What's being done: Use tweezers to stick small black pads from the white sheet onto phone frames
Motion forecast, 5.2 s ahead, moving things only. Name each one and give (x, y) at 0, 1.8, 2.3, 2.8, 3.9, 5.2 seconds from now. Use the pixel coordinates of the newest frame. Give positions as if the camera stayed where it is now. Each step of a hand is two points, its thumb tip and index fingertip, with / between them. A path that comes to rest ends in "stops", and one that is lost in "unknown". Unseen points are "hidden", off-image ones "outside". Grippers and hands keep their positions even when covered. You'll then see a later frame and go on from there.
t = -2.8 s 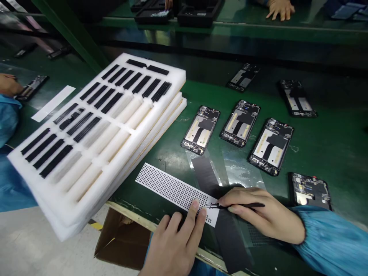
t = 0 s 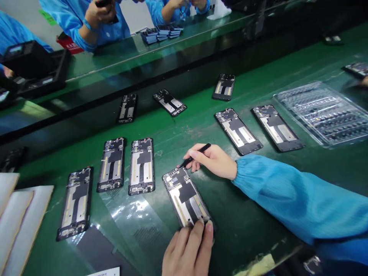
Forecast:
black tweezers: (194, 156) hidden hidden (82, 214) outside (103, 173)

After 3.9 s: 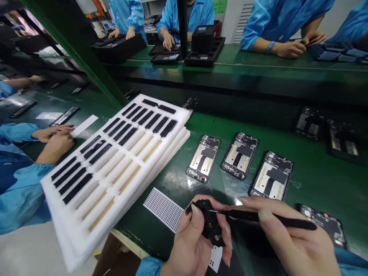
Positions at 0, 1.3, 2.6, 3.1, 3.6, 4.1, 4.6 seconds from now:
black tweezers: (262, 218) (303, 171) (323, 229) (361, 273) (287, 205) (237, 245) (234, 244)
bunch of black plastic parts: (207, 220) (187, 195) (240, 226) (254, 259) (170, 250) hidden hidden
left hand: (196, 203)/(218, 209) (200, 191)/(199, 183) (254, 230)/(262, 222) (267, 269)/(279, 252) (178, 252)/(183, 226) outside/(208, 251) outside/(207, 251)
right hand: (256, 212)/(240, 207) (294, 171)/(277, 178) (324, 222)/(296, 244) (349, 256)/(313, 266) (282, 202)/(266, 213) (234, 245)/(222, 244) (230, 248)/(220, 250)

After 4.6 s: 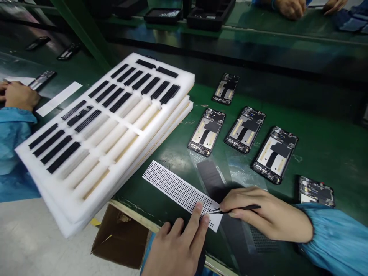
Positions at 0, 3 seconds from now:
black tweezers: (236, 209) (361, 179)
left hand: (189, 238)/(205, 216) (286, 238)/(313, 243)
right hand: (232, 211)/(220, 214) (357, 169)/(359, 174)

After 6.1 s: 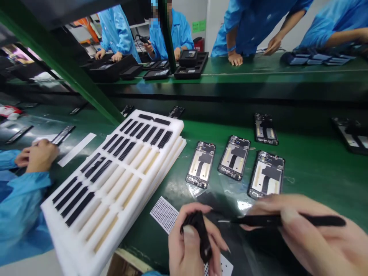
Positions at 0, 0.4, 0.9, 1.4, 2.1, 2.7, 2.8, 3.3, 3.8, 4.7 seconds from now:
black tweezers: (281, 221) (274, 233) (315, 189) (263, 182) (278, 189) (314, 244) (322, 252) (269, 232) (243, 268) (240, 267)
bunch of black plastic parts: (198, 232) (217, 249) (193, 226) (227, 209) (220, 202) (248, 245) (247, 246) outside hidden hidden
left hand: (192, 221)/(205, 209) (199, 219)/(224, 224) (201, 211)/(200, 203) (208, 208)/(224, 186) (230, 201)/(232, 197) (256, 243)/(273, 256) (256, 244)/(269, 254) outside/(206, 250) outside outside
right hand: (268, 204)/(247, 207) (266, 222)/(248, 223) (292, 187)/(274, 190) (260, 175)/(251, 182) (276, 182)/(260, 190) (312, 235)/(292, 236) (318, 244)/(294, 240) (267, 224)/(256, 230) (240, 268)/(231, 273) (239, 271)/(228, 274)

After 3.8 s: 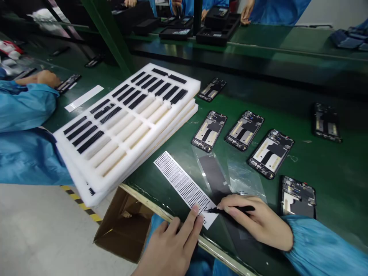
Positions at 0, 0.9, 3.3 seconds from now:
black tweezers: (230, 209) (228, 208) (342, 199)
left hand: (182, 240)/(201, 217) (186, 236)/(201, 217) (292, 237)/(292, 241)
right hand: (227, 209)/(219, 211) (226, 211)/(217, 211) (339, 190)/(319, 184)

